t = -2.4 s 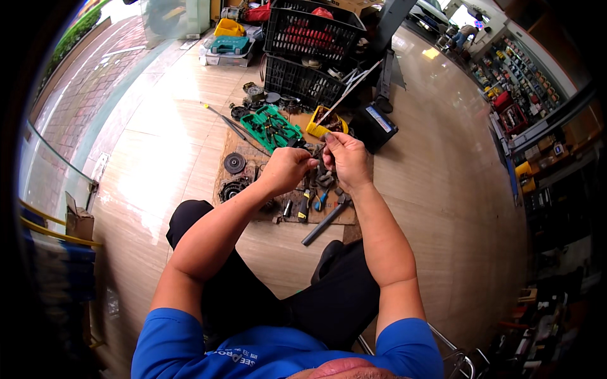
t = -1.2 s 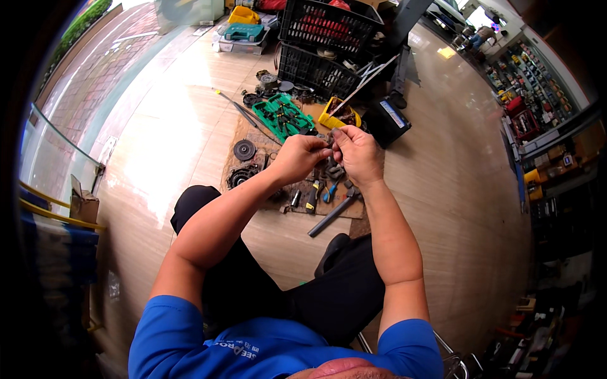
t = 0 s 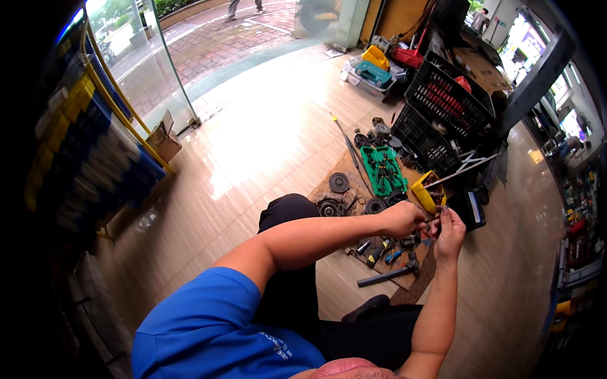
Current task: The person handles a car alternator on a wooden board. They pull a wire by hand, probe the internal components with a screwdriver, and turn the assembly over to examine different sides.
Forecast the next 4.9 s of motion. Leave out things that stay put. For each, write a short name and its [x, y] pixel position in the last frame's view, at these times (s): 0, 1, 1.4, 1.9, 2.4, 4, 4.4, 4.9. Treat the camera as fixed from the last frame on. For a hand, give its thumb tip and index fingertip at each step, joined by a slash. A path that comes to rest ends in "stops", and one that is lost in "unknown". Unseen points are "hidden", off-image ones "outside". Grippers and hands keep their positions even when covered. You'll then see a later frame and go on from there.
small dark part with thin copper wire: [432, 218] [432, 213] [431, 212] [432, 210] [433, 212] [424, 199] [422, 202] [425, 207]
left hand: [424, 228]/[417, 225] [425, 222]/[425, 219] [426, 220]/[424, 219] [425, 218]/[422, 222] [429, 218]/[426, 220] [422, 187]/[428, 196] [422, 189]/[425, 191] [419, 203]/[430, 198]
right hand: [447, 208]/[439, 213] [438, 209]/[431, 209] [439, 208]/[431, 209] [441, 208]/[431, 213] [444, 206]/[433, 211] [430, 205]/[420, 201] [424, 209]/[419, 207] [424, 211]/[420, 210]

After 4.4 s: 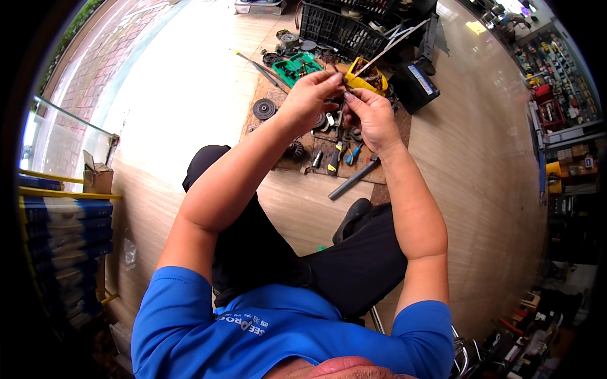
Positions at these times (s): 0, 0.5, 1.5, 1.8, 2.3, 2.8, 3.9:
small dark part with thin copper wire: [342, 89] [348, 93] [350, 93] [352, 90] [356, 92] [350, 90] [352, 88]
left hand: [335, 75]/[342, 76] [338, 92]/[349, 81] [331, 99]/[337, 94] [332, 98]/[338, 95] [336, 104]/[343, 102] [341, 92]/[341, 91] [350, 92]/[347, 95]
right hand: [348, 95]/[341, 95] [349, 98]/[345, 99] [357, 96]/[358, 94] [358, 94]/[359, 93] [361, 93]/[363, 92] [356, 93]/[359, 93] [355, 94]/[352, 89]

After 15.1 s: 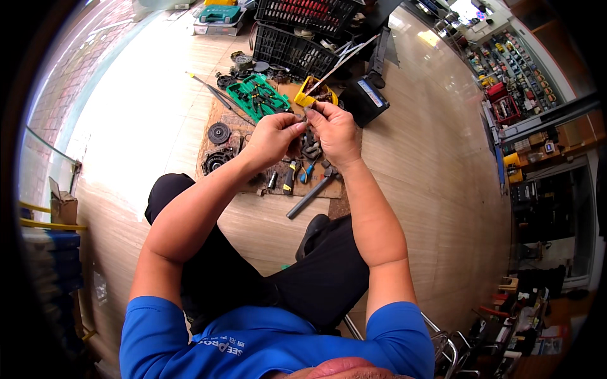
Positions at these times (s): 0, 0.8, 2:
left hand: [305, 123]/[305, 132] [306, 127]/[304, 132] [297, 129]/[288, 129]
right hand: [308, 111]/[305, 112] [311, 111]/[309, 115] [296, 137]/[294, 134]

